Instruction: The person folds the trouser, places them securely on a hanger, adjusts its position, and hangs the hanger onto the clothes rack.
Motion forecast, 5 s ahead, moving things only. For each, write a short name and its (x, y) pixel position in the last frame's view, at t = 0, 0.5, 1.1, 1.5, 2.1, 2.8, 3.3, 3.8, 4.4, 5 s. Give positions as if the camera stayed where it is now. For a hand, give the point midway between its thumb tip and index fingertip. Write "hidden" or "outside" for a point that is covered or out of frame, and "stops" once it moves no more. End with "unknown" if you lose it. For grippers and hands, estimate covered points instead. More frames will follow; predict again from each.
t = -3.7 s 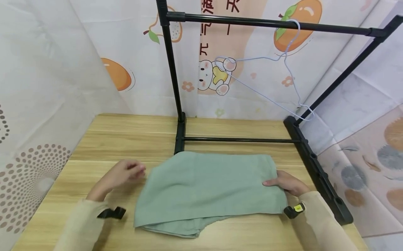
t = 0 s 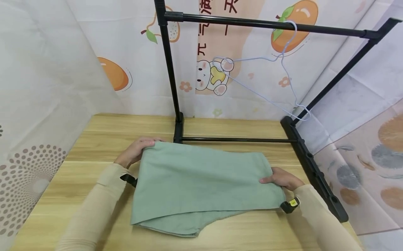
green trousers: (205, 181) (208, 184) (209, 181) (208, 169) (209, 170) stops
left hand: (157, 146) (154, 152) (153, 151) (151, 138) (151, 169) (150, 198) (147, 197) (144, 188) (142, 198) (150, 199)
right hand: (261, 178) (261, 165) (262, 161) (261, 151) (265, 166) (253, 177) (240, 194) (237, 195) (238, 195) (250, 188)

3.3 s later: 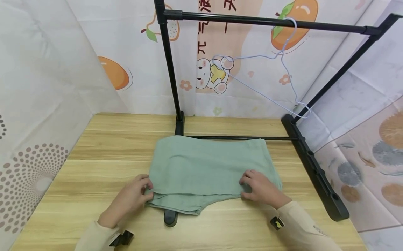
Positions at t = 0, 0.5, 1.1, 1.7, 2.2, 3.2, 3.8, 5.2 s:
green trousers: (212, 169) (211, 168) (211, 169) (212, 168) (210, 166) (212, 175) (211, 178) (217, 176)
left hand: (148, 194) (145, 185) (144, 195) (151, 197) (142, 187) (150, 188) (149, 186) (161, 143)
right hand: (240, 191) (238, 192) (238, 192) (250, 185) (273, 185) (269, 176) (271, 185) (268, 157)

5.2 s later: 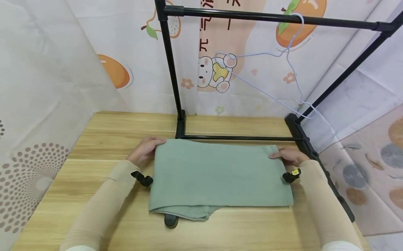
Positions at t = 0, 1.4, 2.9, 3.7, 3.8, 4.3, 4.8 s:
left hand: (162, 143) (164, 147) (158, 156) (161, 145) (161, 146) (160, 145) (161, 139)
right hand: (271, 158) (272, 153) (243, 152) (217, 157) (228, 156) (264, 154) (260, 152)

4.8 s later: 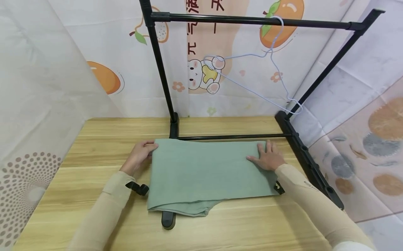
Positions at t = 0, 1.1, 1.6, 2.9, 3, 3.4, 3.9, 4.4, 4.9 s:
left hand: (154, 142) (155, 138) (155, 140) (157, 187) (158, 191) (157, 192) (155, 192) (157, 198) (157, 200)
right hand: (252, 150) (173, 155) (220, 155) (189, 168) (182, 173) (200, 175) (253, 169) (238, 171) (177, 205)

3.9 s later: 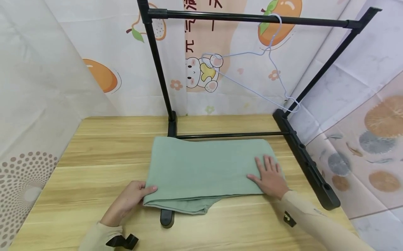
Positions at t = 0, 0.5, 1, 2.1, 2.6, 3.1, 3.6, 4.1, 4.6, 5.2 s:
left hand: (154, 191) (156, 198) (156, 199) (154, 183) (155, 141) (155, 146) (153, 164) (154, 166) stops
right hand: (252, 167) (236, 170) (176, 204) (258, 165) (245, 150) (255, 150) (254, 154) (254, 150) (256, 133) (258, 115)

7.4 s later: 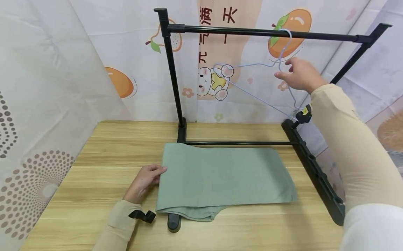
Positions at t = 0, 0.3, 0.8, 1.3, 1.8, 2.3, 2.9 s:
light blue wire hanger: (268, 79) (267, 80) (267, 80) (269, 79) (271, 72) (270, 80) (260, 96)
right hand: (282, 66) (275, 64) (268, 62) (272, 63) (279, 57) (276, 63) (265, 80)

